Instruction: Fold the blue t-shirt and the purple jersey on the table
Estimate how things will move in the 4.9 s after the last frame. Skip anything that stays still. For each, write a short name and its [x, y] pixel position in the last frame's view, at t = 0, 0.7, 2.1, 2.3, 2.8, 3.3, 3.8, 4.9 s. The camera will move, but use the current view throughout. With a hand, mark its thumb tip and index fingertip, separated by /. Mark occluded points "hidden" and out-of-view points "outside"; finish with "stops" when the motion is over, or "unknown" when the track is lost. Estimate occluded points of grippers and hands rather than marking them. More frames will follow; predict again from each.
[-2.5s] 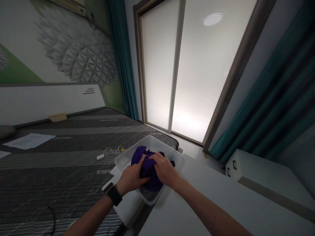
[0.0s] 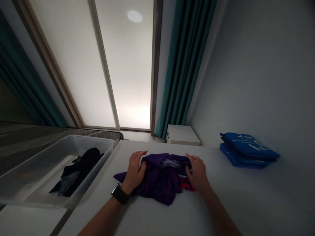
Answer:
purple jersey: [160, 176] [165, 180] [157, 189] [158, 189] [160, 170] [150, 152] [149, 170] [169, 167]
left hand: [145, 162]/[149, 154] [155, 168]/[155, 170] [150, 163]/[153, 163] [145, 164]/[148, 160] [170, 174]/[172, 170] [142, 107]/[143, 111] [130, 146]/[131, 147] unknown
right hand: [188, 167]/[185, 156] [180, 169]/[174, 165] [163, 170]/[160, 162] [156, 159]/[160, 164] [178, 134]/[179, 140] [197, 124]/[204, 131] [183, 173]/[189, 176] [187, 171]/[185, 171]

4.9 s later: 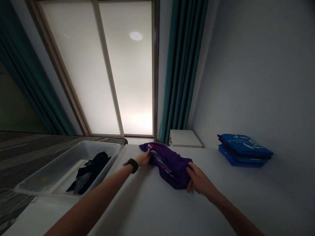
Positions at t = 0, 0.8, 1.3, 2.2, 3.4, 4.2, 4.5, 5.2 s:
purple jersey: [168, 165] [164, 127] [166, 142] [165, 159] [165, 170] stops
right hand: [184, 167]/[182, 168] [187, 127]/[184, 121] [185, 140]/[181, 142] [190, 178]/[182, 167] [196, 204]/[186, 203] [195, 205]/[189, 192] [189, 206]/[186, 195] [197, 210]/[188, 203]

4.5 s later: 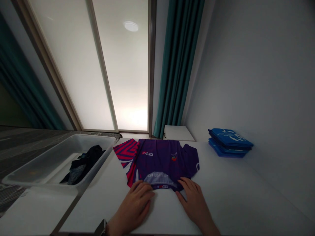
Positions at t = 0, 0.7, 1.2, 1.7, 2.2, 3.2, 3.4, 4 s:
purple jersey: [158, 163] [159, 162] [159, 161] [158, 163] [162, 172] [162, 166] stops
left hand: [147, 199]/[157, 195] [169, 187]/[175, 184] [164, 176]/[170, 168] [138, 154]/[137, 147] [133, 169]/[128, 159] [135, 141]/[136, 143] [141, 140]/[140, 142] [136, 138]/[135, 137]
right hand: [179, 190]/[177, 181] [186, 193]/[178, 188] [186, 175]/[177, 169] [178, 161]/[179, 152] [186, 173]/[188, 163] [162, 159]/[159, 154] [162, 160]/[160, 155] [164, 161]/[164, 153]

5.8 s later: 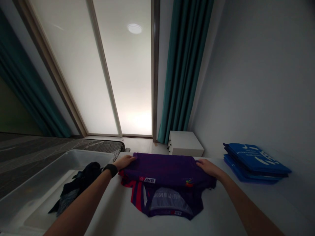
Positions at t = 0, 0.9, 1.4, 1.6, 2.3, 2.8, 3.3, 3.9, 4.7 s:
purple jersey: [166, 177] [166, 189] [166, 188] [165, 188] [167, 186] [164, 187] stops
right hand: [198, 161]/[198, 163] [211, 195]/[205, 187] [211, 194]/[206, 188] [208, 183]/[201, 178] [209, 179]/[202, 172] [194, 172]/[192, 166] [183, 164]/[186, 157] [179, 170]/[183, 162] [171, 196]/[168, 182]

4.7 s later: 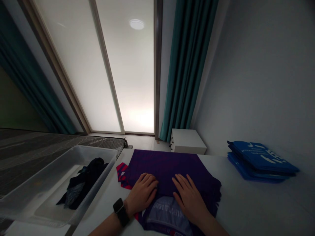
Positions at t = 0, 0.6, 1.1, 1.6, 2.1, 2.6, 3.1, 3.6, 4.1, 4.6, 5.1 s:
purple jersey: [166, 184] [167, 195] [168, 208] [168, 188] [168, 202] [169, 202] [168, 194] [168, 197] [166, 197] [166, 192] [165, 187]
left hand: [156, 189]/[160, 185] [151, 201]/[155, 188] [145, 224]/[147, 202] [151, 194]/[151, 180] [149, 214]/[151, 195] [165, 213]/[168, 193] [164, 201]/[165, 185] [160, 203]/[161, 187] [125, 181]/[130, 172] [121, 182]/[127, 171] [120, 180]/[124, 172]
right hand: [174, 193]/[170, 179] [178, 210]/[175, 188] outside/[176, 208] [176, 204]/[176, 185] [181, 224]/[177, 200] [179, 206]/[172, 192] [170, 200]/[169, 184] [172, 207]/[170, 190] [172, 207]/[168, 192] [165, 192]/[161, 186] [129, 171]/[121, 170]

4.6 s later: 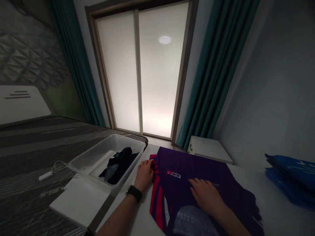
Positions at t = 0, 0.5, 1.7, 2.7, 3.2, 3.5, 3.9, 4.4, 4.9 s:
purple jersey: [192, 188] [191, 184] [192, 182] [193, 182] [196, 183] [196, 183] [196, 182] [196, 185] [195, 186]
left hand: [149, 170]/[154, 161] [148, 167]/[152, 162] [151, 157]/[150, 161] [154, 161]/[157, 154] [160, 158]/[162, 153] [154, 154]/[155, 150] [160, 162]/[161, 152] [157, 161]/[159, 156] [157, 159]/[158, 157]
right hand: [191, 187]/[186, 182] [157, 161]/[150, 159] [160, 163]/[156, 163] [161, 156]/[159, 158] [164, 161]/[160, 156] [163, 162]/[161, 164] [170, 158]/[166, 157] [175, 156]/[170, 153] [176, 160]/[172, 155]

